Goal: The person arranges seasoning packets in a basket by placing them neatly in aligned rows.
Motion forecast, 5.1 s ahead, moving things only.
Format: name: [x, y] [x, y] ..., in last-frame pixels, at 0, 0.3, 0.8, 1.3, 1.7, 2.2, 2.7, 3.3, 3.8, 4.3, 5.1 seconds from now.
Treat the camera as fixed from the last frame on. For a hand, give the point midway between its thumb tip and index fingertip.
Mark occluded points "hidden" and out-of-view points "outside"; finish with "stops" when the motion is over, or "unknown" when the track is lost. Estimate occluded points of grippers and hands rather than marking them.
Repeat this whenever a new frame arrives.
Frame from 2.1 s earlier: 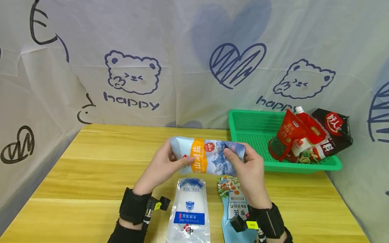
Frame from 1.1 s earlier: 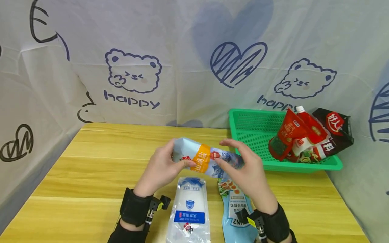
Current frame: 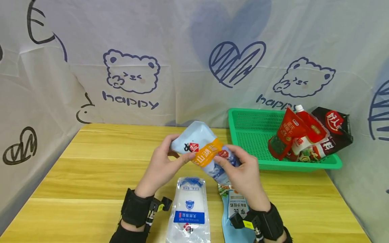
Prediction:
light blue salt pouch with orange band: [210, 156] [209, 153] [205, 156] [204, 162] [204, 168] [204, 166] [208, 157] [210, 159] [214, 171] [217, 167] [264, 122]
left hand: [189, 146] [192, 144] [189, 145] [192, 148] [194, 151] [194, 151] [202, 158] [202, 161] [204, 170] [207, 162] [225, 139]
right hand: [215, 153] [215, 151] [209, 152] [211, 152] [210, 153] [213, 152] [221, 146] [230, 144] [223, 154] [226, 153] [274, 107]

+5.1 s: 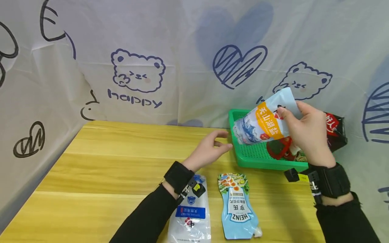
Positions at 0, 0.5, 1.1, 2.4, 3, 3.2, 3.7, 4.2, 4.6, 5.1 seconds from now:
light blue salt pouch with orange band: [264, 122] [271, 129] [270, 137] [272, 134] stops
white salt pouch with blue band: [191, 209] [191, 209] [191, 209] [191, 209] [191, 209] [191, 209] [192, 207] [191, 209] [192, 199] [202, 179]
left hand: [227, 139] [232, 143] [233, 142] [230, 149] [200, 171] [195, 179] [196, 185] [197, 182] [196, 172] [190, 157]
right hand: [274, 108] [273, 116] [270, 123] [242, 157] [239, 158] [239, 157] [240, 158] [239, 156] [243, 148] [225, 150]

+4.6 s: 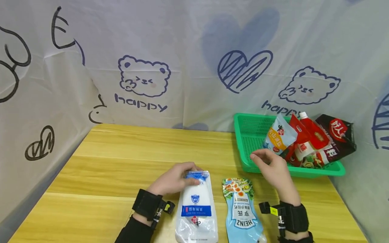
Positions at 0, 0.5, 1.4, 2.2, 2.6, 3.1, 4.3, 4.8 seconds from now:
white salt pouch with blue band: [196, 206] [205, 187] [210, 178] [216, 187] [216, 172] [213, 159] [216, 164] [212, 170]
left hand: [200, 175] [195, 161] [193, 156] [199, 169] [195, 160] [191, 153] [200, 161] [202, 165]
right hand: [247, 152] [229, 155] [212, 166] [213, 173] [221, 156] [220, 158] [220, 161] [216, 165]

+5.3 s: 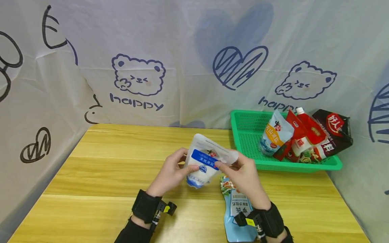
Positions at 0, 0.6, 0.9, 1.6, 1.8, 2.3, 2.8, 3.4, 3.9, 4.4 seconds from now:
white salt pouch with blue band: [205, 163] [205, 161] [204, 167] [209, 177] [210, 175] [241, 143] [270, 123] [263, 131] [260, 135] [259, 136]
left hand: [197, 159] [196, 155] [195, 155] [202, 164] [201, 162] [197, 144] [222, 140] [235, 143] stops
right hand: [215, 156] [209, 160] [208, 163] [213, 165] [215, 162] [252, 136] [280, 117] [268, 126] [265, 131] [265, 130]

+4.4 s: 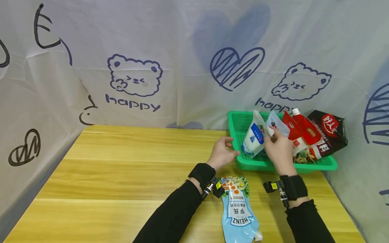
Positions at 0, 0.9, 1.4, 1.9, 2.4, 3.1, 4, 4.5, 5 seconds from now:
light blue Heinz dressing pouch: [237, 208] [237, 208] [237, 208] [237, 208] [236, 207] [208, 190] [195, 172] [198, 174] [204, 182]
left hand: [233, 144] [233, 146] [227, 158] [231, 183] [226, 180] [196, 160] [180, 147] [184, 147] [194, 161]
right hand: [262, 130] [245, 159] [244, 160] [244, 159] [244, 159] [239, 156] [200, 163] [204, 165] [207, 172]

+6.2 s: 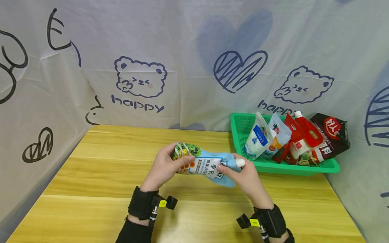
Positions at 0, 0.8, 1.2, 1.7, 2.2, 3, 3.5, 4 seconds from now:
light blue Heinz dressing pouch: [207, 165] [210, 170] [210, 177] [210, 173] [208, 158] [210, 169] [210, 178] [209, 179]
left hand: [192, 153] [194, 162] [199, 171] [197, 168] [194, 157] [198, 159] [199, 162] [201, 164]
right hand: [217, 160] [220, 165] [217, 169] [219, 165] [225, 155] [225, 157] [218, 162] [217, 163]

